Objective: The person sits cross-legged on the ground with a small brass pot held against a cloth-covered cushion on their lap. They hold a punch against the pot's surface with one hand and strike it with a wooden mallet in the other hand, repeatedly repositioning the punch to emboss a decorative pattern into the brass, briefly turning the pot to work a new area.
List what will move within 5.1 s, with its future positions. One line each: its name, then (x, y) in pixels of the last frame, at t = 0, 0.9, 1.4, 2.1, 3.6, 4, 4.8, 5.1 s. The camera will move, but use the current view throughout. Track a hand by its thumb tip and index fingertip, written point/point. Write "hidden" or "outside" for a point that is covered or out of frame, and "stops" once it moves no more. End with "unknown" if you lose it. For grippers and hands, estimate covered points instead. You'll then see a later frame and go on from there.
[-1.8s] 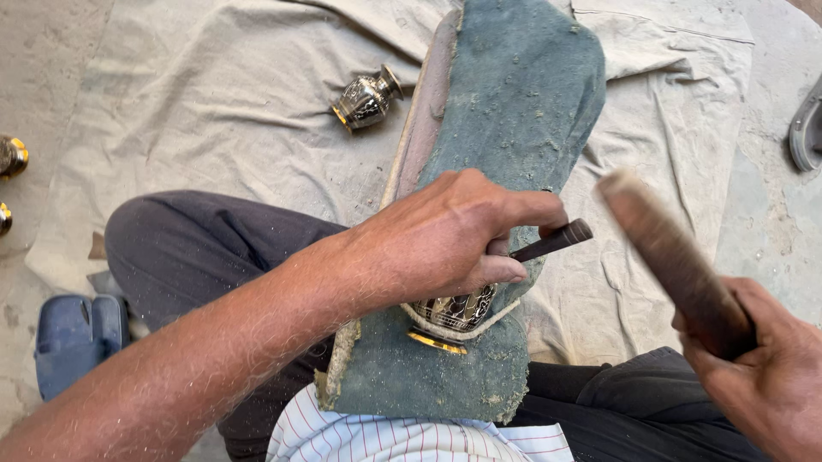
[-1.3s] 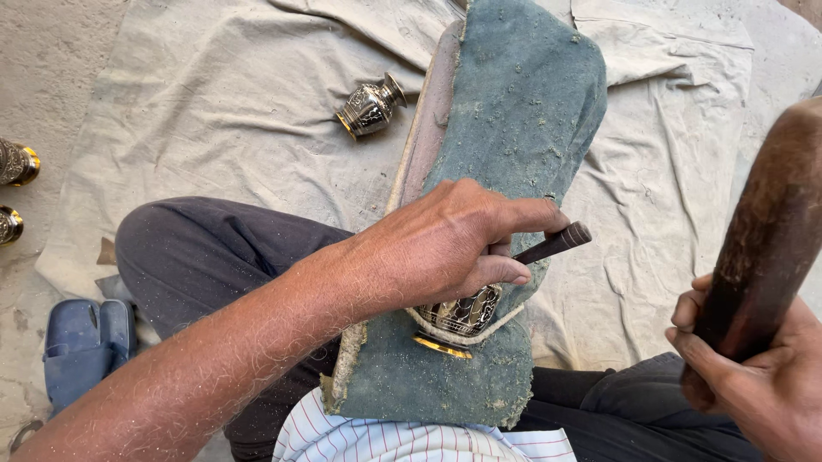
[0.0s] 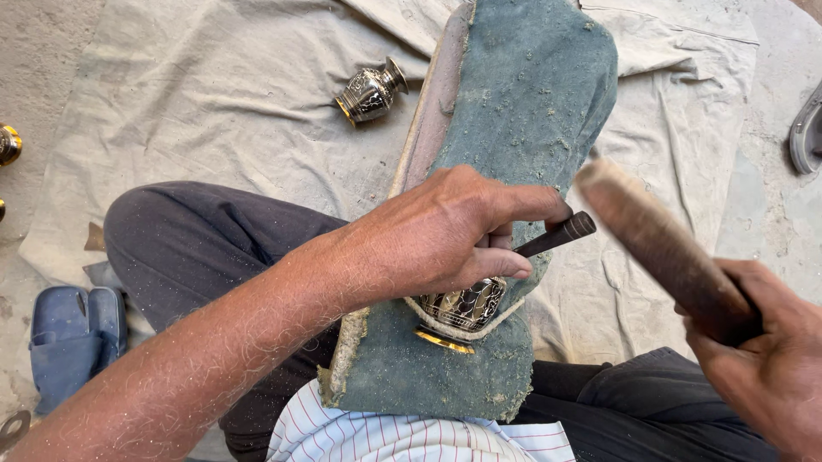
dark metal punch: (548, 240) (546, 236) (544, 235) (541, 235) (563, 252) (549, 242) (526, 260) (524, 259)
wooden mallet stick: (670, 253) (774, 244) (687, 254) (709, 242) (709, 269) (707, 380) (697, 286) (721, 282)
left hand: (533, 279)/(569, 215) (516, 275)/(551, 214) (520, 273)/(555, 214) (521, 274)/(555, 213) (537, 283)/(577, 228) (528, 278)/(561, 223) (510, 293)/(540, 232) (507, 292)/(539, 231)
right hand: (682, 324)/(696, 281) (690, 307)/(706, 272) (674, 297)/(697, 269) (694, 325)/(706, 280) (669, 350)/(698, 318) (691, 338)/(703, 325) (690, 370)/(718, 289) (699, 367)/(718, 298)

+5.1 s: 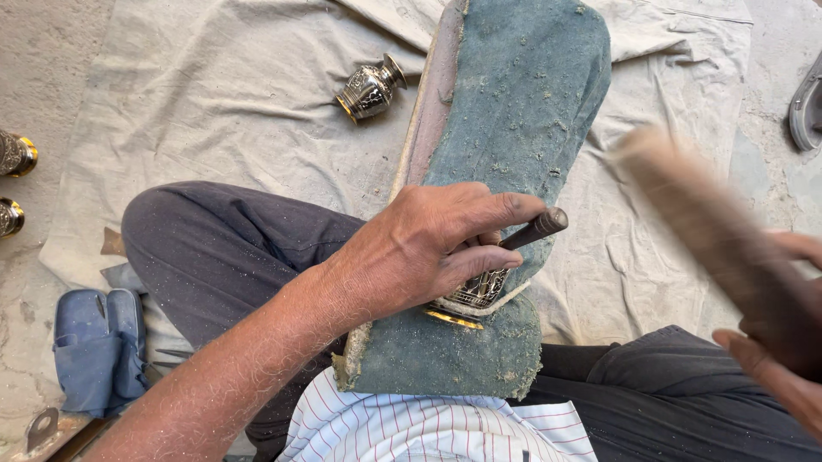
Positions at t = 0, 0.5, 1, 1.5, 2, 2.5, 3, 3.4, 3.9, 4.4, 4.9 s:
dark metal punch: (528, 234) (534, 234) (536, 239) (538, 239) (508, 206) (519, 220) (503, 209) (508, 176) (512, 227) (533, 242) (538, 248)
wooden mallet stick: (723, 253) (789, 230) (717, 285) (804, 303) (793, 400) (692, 227) (653, 227) (564, 266) (736, 292) (748, 231) (663, 288)
left hand: (513, 267)/(542, 205) (518, 265)/(550, 202) (518, 268)/(558, 208) (514, 273)/(556, 214) (507, 247)/(517, 187) (512, 256)/(532, 189) (510, 240)/(517, 191) (524, 205)/(520, 147) (508, 268)/(518, 205) (518, 277)/(543, 219) (523, 280)/(550, 223)
right hand: (706, 338)/(721, 269) (702, 346)/(723, 284) (693, 346)/(720, 285) (698, 354)/(706, 296) (766, 320)/(780, 283) (738, 304)/(764, 308) (656, 327)/(671, 272) (521, 333)/(526, 258) (653, 340)/(682, 285) (657, 333)/(694, 342) (657, 337)/(675, 280)

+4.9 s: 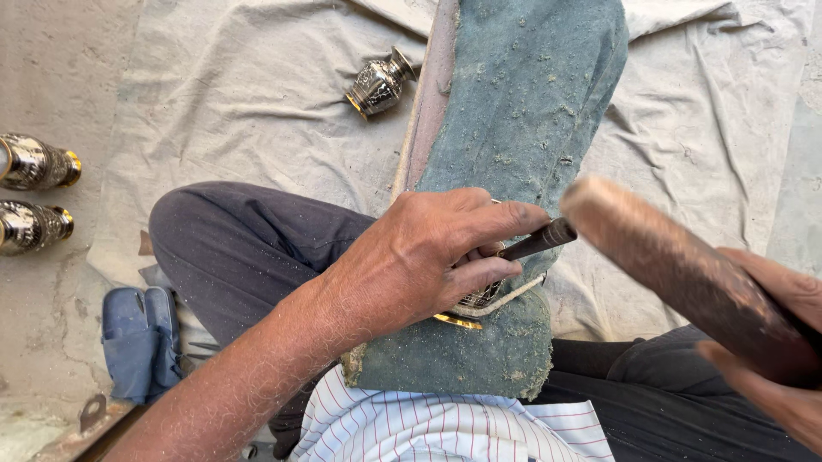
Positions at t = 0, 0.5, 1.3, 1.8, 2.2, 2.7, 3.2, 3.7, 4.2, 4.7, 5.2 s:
dark metal punch: (532, 244) (529, 240) (530, 239) (530, 236) (531, 236) (532, 238) (521, 220) (531, 232) stops
wooden mallet stick: (694, 282) (736, 240) (714, 261) (784, 239) (795, 234) (718, 276) (793, 222) (763, 232) (732, 217) (820, 273) outside
left hand: (517, 278)/(544, 218) (514, 275)/(542, 215) (514, 271)/(541, 211) (516, 272)/(548, 205) (516, 268)/(550, 201) (515, 271)/(546, 209) (514, 259)/(528, 199) (517, 264)/(546, 201) (520, 268)/(547, 199) (517, 268)/(539, 207) (519, 264)/(550, 195)
right hand: (686, 336)/(709, 274) (696, 316)/(688, 259) (708, 331)/(719, 285) (715, 331)/(734, 297) (696, 340)/(728, 299) (707, 326)/(734, 291) (727, 324)/(760, 309) (717, 323)/(713, 279) (690, 319)/(703, 240) (728, 322)/(751, 300) (735, 311)/(762, 317)

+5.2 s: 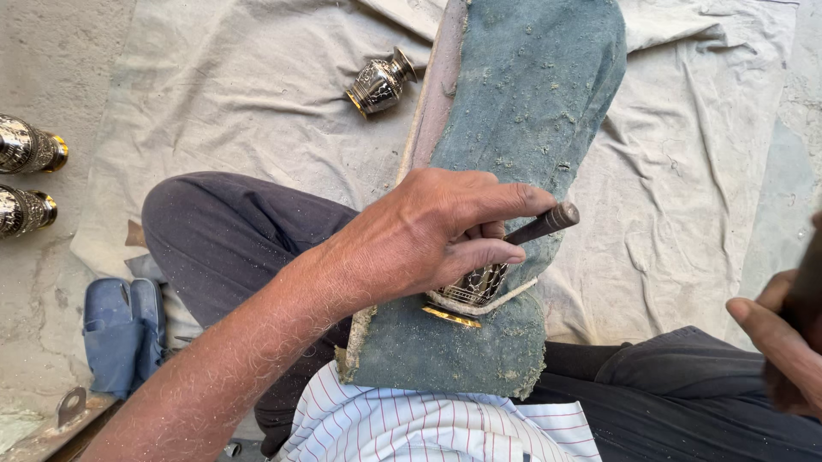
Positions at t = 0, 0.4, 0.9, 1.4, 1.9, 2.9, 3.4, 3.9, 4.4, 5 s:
dark metal punch: (534, 228) (529, 226) (532, 225) (532, 224) (531, 225) (526, 227) (525, 223) (520, 211) (530, 201) (527, 203)
wooden mallet stick: (803, 308) (786, 212) (806, 313) (701, 258) (804, 299) (793, 214) (749, 216) (777, 268) (767, 192) (680, 166)
left hand: (520, 265)/(553, 199) (516, 265)/(541, 200) (517, 265)/(548, 199) (513, 264)/(535, 211) (518, 260)/(549, 196) (516, 262)/(545, 199) (512, 263)/(536, 201) (515, 250)/(532, 187) (518, 244)/(542, 174) (515, 246)/(535, 179)
right hand: (716, 318)/(740, 324) (719, 320)/(736, 296) (713, 323)/(749, 324) (723, 306)/(750, 294) (724, 326)/(747, 320) (717, 326)/(733, 316) (709, 304)/(734, 279) (701, 297)/(717, 284) (702, 306)/(728, 264) (683, 280)/(689, 199)

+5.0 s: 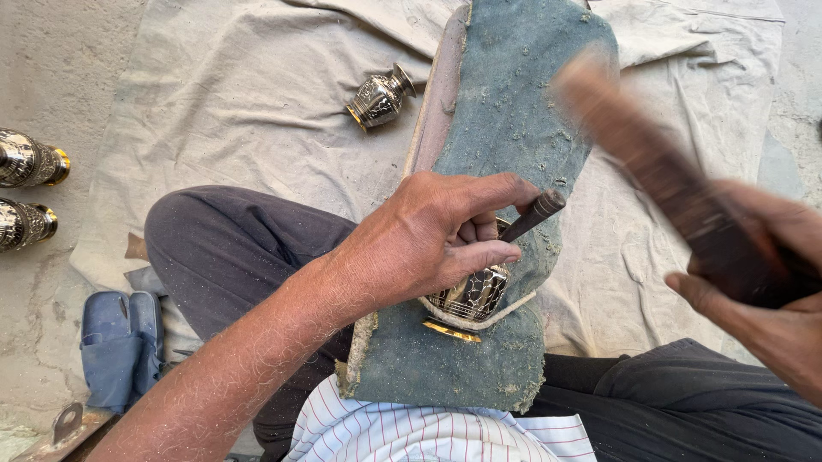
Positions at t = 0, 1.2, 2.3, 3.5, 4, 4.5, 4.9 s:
dark metal punch: (527, 221) (529, 217) (532, 212) (539, 218) (541, 219) (543, 224) (543, 228)
wooden mallet stick: (674, 184) (690, 244) (801, 223) (775, 204) (803, 225) (800, 223) (804, 257)
left hand: (516, 262)/(534, 197) (511, 263)/(533, 203) (526, 252)/(538, 194) (518, 260)/(538, 207) (527, 260)/(550, 204) (530, 264)/(561, 202) (523, 266)/(558, 205)
right hand: (680, 295)/(684, 216) (712, 313)/(739, 303) (712, 319)/(727, 278) (706, 318)/(725, 270) (706, 328)/(727, 280) (717, 340)/(740, 289) (692, 342)/(726, 297)

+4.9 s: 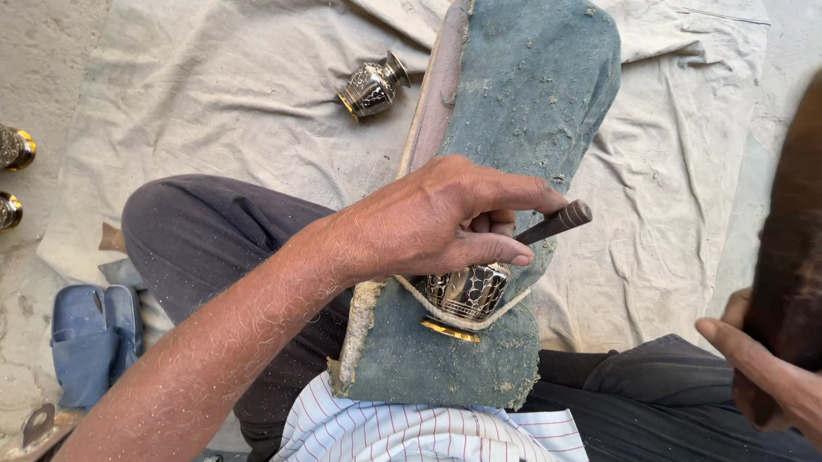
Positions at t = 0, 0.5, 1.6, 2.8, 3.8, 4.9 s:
dark metal punch: (547, 227) (506, 199) (514, 208) (521, 208) stops
wooden mallet stick: (789, 257) (754, 204) (692, 228) (812, 179) (705, 238) (744, 210)
left hand: (526, 266)/(563, 204) (499, 244)/(505, 191) (506, 254)/(519, 189) (508, 256)/(525, 187) (505, 257)/(523, 199) (509, 255)/(531, 190)
right hand: (680, 338)/(713, 294) (699, 308)/(727, 296) (705, 291)/(719, 239) (711, 308)/(731, 248) (718, 302)/(725, 241) (722, 294)/(743, 231)

